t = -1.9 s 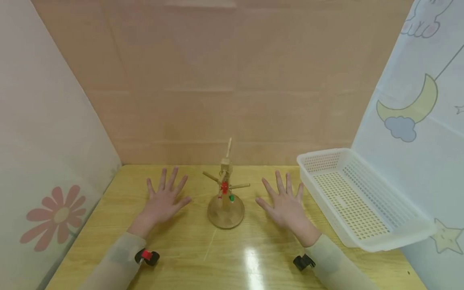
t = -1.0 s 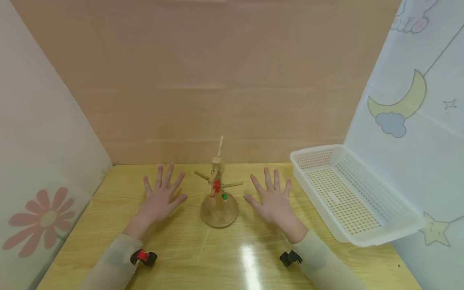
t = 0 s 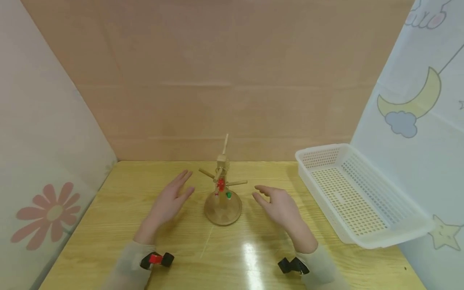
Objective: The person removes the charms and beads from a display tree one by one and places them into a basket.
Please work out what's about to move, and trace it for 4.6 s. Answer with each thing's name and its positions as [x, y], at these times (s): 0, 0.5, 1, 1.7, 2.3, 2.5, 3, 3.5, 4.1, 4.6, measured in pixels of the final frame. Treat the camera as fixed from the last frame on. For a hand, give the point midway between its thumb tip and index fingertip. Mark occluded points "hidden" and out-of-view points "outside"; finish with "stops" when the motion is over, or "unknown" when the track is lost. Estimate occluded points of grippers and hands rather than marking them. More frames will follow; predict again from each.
green and white keychain charm: [228, 194] [228, 194] [228, 194] hidden hidden hidden hidden [230, 190] [236, 187] [248, 182]
left hand: [194, 181] [201, 167] [206, 170] stops
right hand: [257, 193] [241, 198] [234, 194] [231, 192] [229, 191] [229, 190] [231, 190] [234, 188] [242, 183] [256, 178]

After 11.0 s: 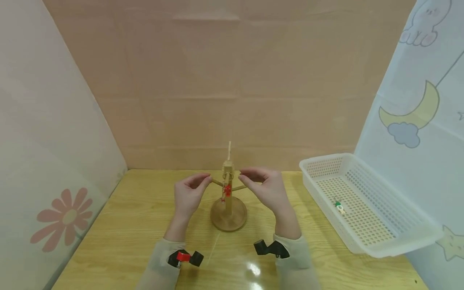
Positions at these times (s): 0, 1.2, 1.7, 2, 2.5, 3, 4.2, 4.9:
red figure keychain charm: [228, 190] [227, 191] [228, 191] [228, 191] [228, 190] [229, 189] [229, 199] [228, 200]
right hand: [243, 177] [234, 179] [234, 179] [234, 179] [234, 179] [234, 179] [234, 185] [235, 187]

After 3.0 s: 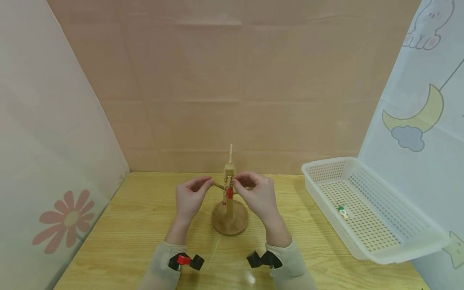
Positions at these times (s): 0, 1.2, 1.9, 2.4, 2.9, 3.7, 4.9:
red figure keychain charm: [230, 193] [230, 202] [229, 204] [236, 199] [249, 195] [265, 196] [285, 195]
right hand: [236, 182] [236, 188] [236, 190] [243, 187] [258, 183] [275, 184] [298, 182]

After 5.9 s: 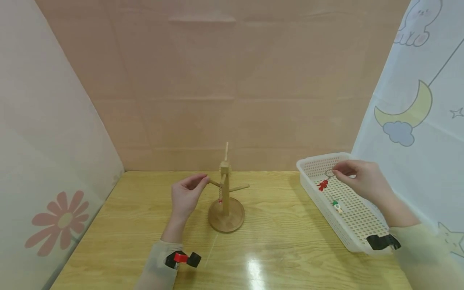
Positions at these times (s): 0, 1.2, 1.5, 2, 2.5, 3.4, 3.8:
red figure keychain charm: [323, 185] [348, 206] [350, 205] [349, 203] [344, 202] stops
right hand: [340, 175] [365, 197] [368, 197] [362, 192] [362, 191] [337, 182] [315, 182]

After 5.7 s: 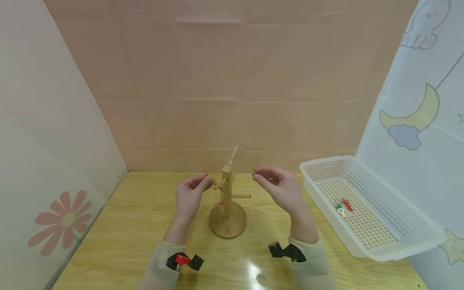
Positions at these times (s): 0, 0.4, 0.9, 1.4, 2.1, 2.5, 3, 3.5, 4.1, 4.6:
left hand: [212, 178] [213, 178] [212, 177] [212, 177] [211, 177] [212, 177] [212, 177] [212, 177] [206, 175] [212, 189]
right hand: [258, 177] [250, 178] [240, 178] [236, 178] stops

